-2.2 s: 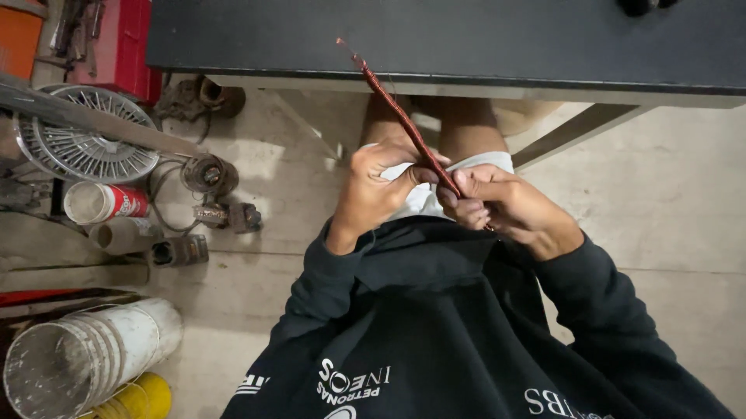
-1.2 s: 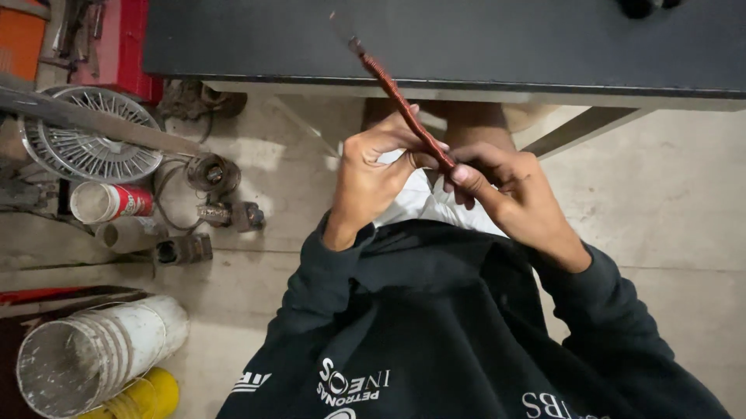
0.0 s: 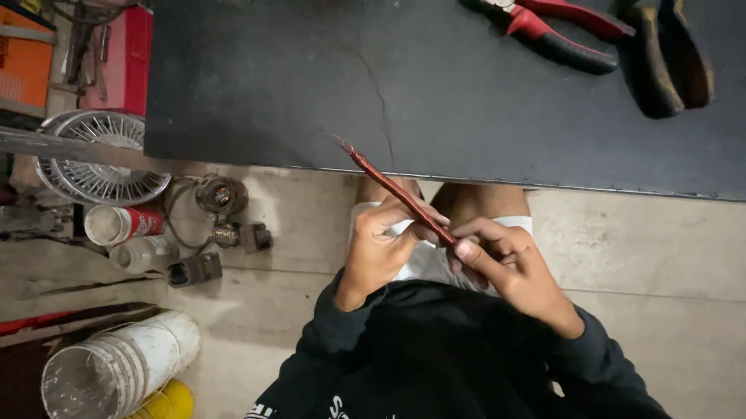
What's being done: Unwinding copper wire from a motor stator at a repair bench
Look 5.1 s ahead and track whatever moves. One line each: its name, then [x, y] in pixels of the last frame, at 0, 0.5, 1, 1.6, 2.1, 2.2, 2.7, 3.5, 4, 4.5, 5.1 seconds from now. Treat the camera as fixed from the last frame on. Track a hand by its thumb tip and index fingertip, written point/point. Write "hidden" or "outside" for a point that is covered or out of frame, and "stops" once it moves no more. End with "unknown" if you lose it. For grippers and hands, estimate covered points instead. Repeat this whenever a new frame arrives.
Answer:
long wound copper wire bundle: [414, 206] [423, 207] [424, 204] [400, 209] [407, 196] [409, 197] [399, 192] [399, 182] [398, 180] [392, 171] [392, 170]
left hand: [445, 229]/[443, 222] [442, 222]/[441, 228] [436, 222]/[439, 225] [419, 229]/[431, 218] [433, 223]/[424, 221] [429, 219]/[421, 226] [421, 213]/[423, 202] [412, 205]/[421, 201] [412, 200]/[410, 196] [402, 187]/[410, 177] [415, 193]/[414, 183]
right hand: [456, 246]/[443, 241] [456, 228]/[443, 258] [443, 245]/[439, 237] [445, 236]/[434, 233] [431, 243]/[430, 230] [430, 244]/[422, 233] [439, 222]/[421, 219] [433, 219]/[416, 220] [437, 207]/[420, 203] [421, 209]/[412, 202] [435, 199]/[414, 193]

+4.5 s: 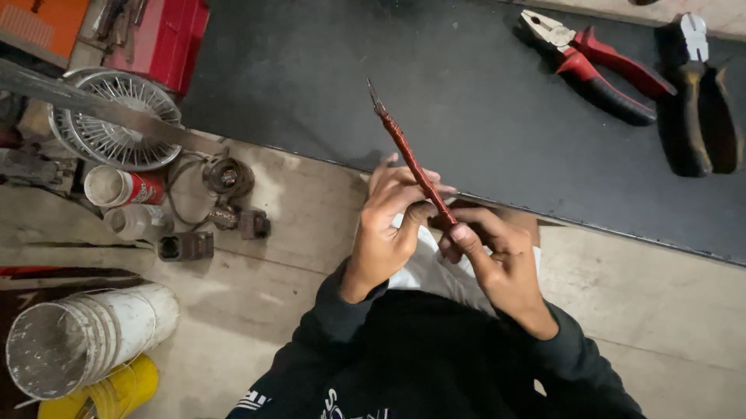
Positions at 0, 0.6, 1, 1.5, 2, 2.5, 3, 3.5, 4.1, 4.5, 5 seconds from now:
long wound copper wire bundle: [428, 189] [429, 187] [422, 193] [417, 195] [427, 194] [422, 193] [410, 192] [411, 185] [415, 167] [395, 136] [398, 144]
left hand: [440, 205]/[447, 197] [450, 213]/[450, 203] [443, 214]/[445, 203] [452, 218]/[445, 205] [459, 207]/[449, 197] [456, 221]/[453, 207] [447, 210]/[442, 197] [444, 195]/[448, 186] [438, 178]/[434, 170] [419, 141]/[417, 135] [435, 148]/[428, 143]
right hand: [448, 228]/[439, 221] [465, 221]/[445, 212] [464, 216]/[439, 238] [464, 217]/[449, 208] [463, 211]/[475, 206] [461, 216]/[447, 222] [438, 226]/[447, 197] [459, 204]/[457, 192] [454, 170]/[467, 201] [427, 151]/[429, 133] [445, 151]/[440, 139]

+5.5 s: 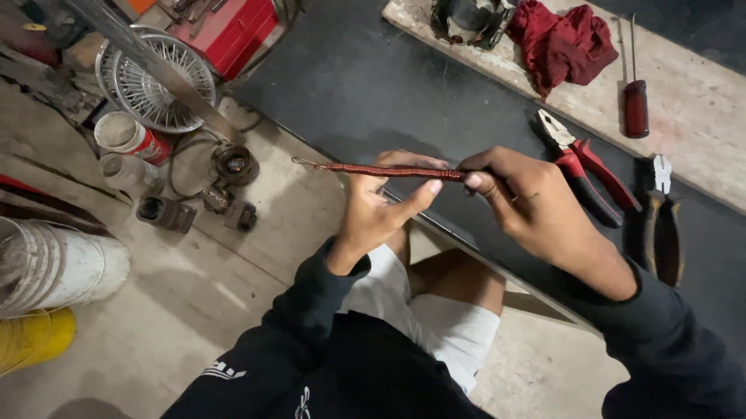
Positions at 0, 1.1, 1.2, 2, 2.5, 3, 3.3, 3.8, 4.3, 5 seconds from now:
long wound copper wire bundle: [422, 173] [429, 191] [426, 186] [423, 176] [424, 175] [430, 176] [427, 174] [424, 165] [429, 162] [430, 159]
left hand: [444, 184]/[440, 165] [445, 198]/[443, 188] [439, 196]/[438, 181] [433, 185]/[435, 173] [431, 180]/[437, 172] [429, 177]/[434, 169] [438, 177]/[440, 165] [440, 172]/[435, 167] [437, 166]/[435, 159] [433, 162]/[427, 144]
right hand: [470, 175]/[463, 175] [461, 200]/[460, 187] [456, 201]/[455, 189] [456, 197]/[455, 179] [458, 192]/[446, 184] [454, 193]/[452, 184] [457, 184]/[448, 190] [454, 184]/[452, 178] [459, 173]/[453, 176] [460, 175]/[453, 171]

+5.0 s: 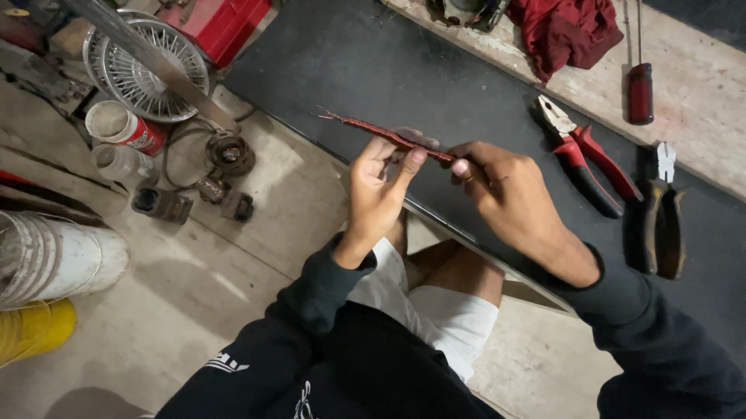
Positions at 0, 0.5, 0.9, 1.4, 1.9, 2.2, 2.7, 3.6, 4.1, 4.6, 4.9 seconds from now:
long wound copper wire bundle: [424, 150] [427, 151] [430, 143] [430, 140] [431, 141] [431, 140] [433, 140] [446, 120] [451, 90] [480, 81] [479, 84]
left hand: [427, 153]/[421, 134] [436, 143]/[421, 139] [439, 144]/[432, 129] [436, 142]/[426, 131] [435, 136]/[427, 133] [439, 138]/[433, 130] [441, 140]/[433, 129] [454, 127]/[442, 103] [455, 99]/[436, 80] [492, 93]/[473, 60] [489, 91]/[479, 61]
right hand: [456, 166]/[449, 161] [450, 167]/[456, 156] [463, 151]/[459, 153] [446, 154]/[452, 139] [451, 157]/[453, 147] [453, 151]/[454, 149] [467, 164]/[460, 155] [470, 129]/[459, 154] [470, 123]/[475, 106] [494, 103]/[480, 133] [490, 91]/[486, 133]

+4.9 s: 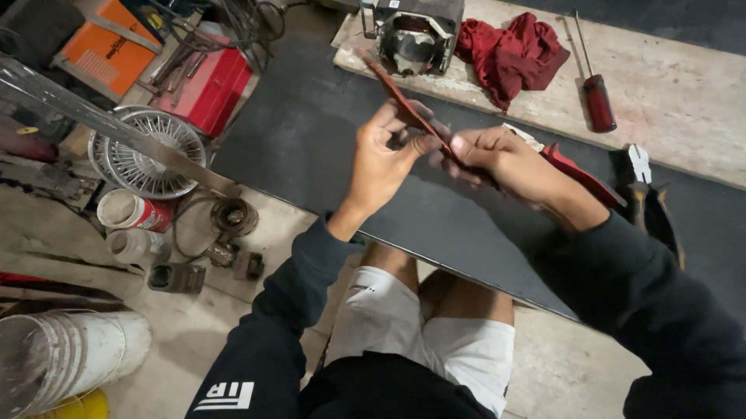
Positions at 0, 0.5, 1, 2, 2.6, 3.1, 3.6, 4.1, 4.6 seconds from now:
long wound copper wire bundle: [431, 130] [478, 30] outside outside outside outside outside outside outside
left hand: [441, 136]/[427, 111] [492, 39]/[475, 17] outside outside outside outside outside outside outside
right hand: [443, 135]/[451, 171] [480, 64]/[490, 52] outside outside/[525, 13] outside outside outside/[508, 26] outside outside/[487, 19]

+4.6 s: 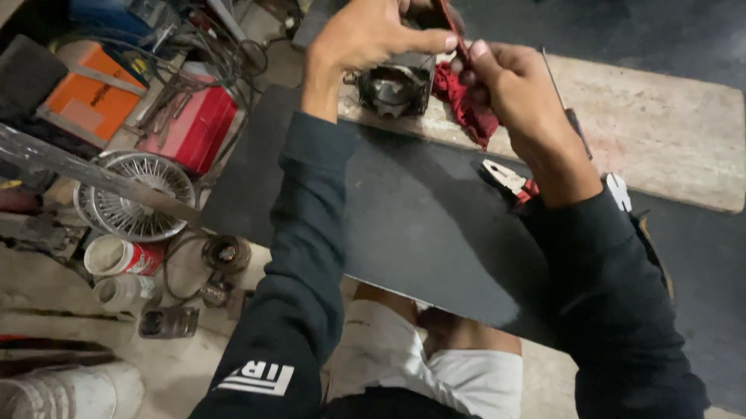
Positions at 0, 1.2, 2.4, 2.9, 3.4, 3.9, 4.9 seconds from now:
long wound copper wire bundle: [463, 49] [457, 53] [445, 51] [443, 60] [442, 58] [440, 65] [433, 66]
left hand: [455, 41]/[457, 28] [451, 47]/[448, 36] [439, 49]/[439, 51] [435, 59]/[441, 49] [431, 55]/[437, 47] [426, 64]/[436, 53] [423, 67]/[428, 57]
right hand: [470, 43]/[458, 72] [464, 47]/[455, 78] [450, 52]/[446, 79] [446, 69]/[448, 84] [446, 63]/[443, 76] [435, 81]/[438, 79] [432, 86]/[439, 82]

